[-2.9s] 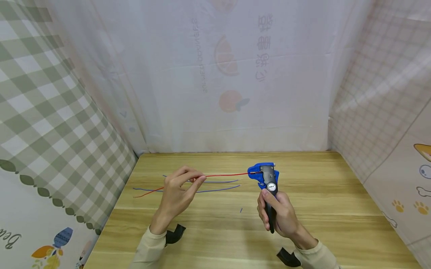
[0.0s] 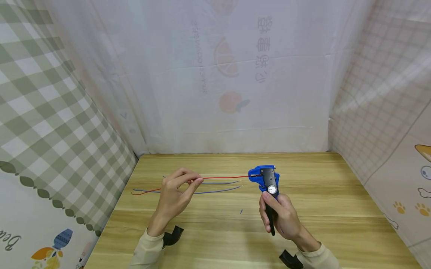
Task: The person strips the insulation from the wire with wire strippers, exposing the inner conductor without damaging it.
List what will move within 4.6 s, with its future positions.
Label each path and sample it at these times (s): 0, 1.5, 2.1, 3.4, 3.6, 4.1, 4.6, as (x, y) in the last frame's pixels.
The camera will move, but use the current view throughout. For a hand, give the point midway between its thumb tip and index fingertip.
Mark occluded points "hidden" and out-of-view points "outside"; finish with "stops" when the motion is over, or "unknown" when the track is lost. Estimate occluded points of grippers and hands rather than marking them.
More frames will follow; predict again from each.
red wire: (190, 182) (191, 188) (192, 198) (178, 209) stops
blue and black wire stripper: (271, 191) (286, 187) (289, 186) (292, 185) (293, 184) (295, 183) (296, 182)
left hand: (206, 181) (209, 188) (214, 198) (217, 206) stops
right hand: (269, 204) (282, 197) (285, 194) (287, 194) (288, 193) (290, 192) (292, 189)

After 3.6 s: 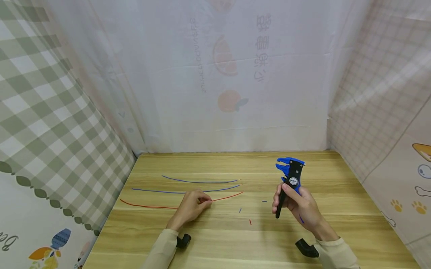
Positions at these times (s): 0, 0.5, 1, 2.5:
blue and black wire stripper: (292, 183) (294, 182) (295, 181) (270, 175)
right hand: (287, 192) (289, 191) (290, 188) (271, 178)

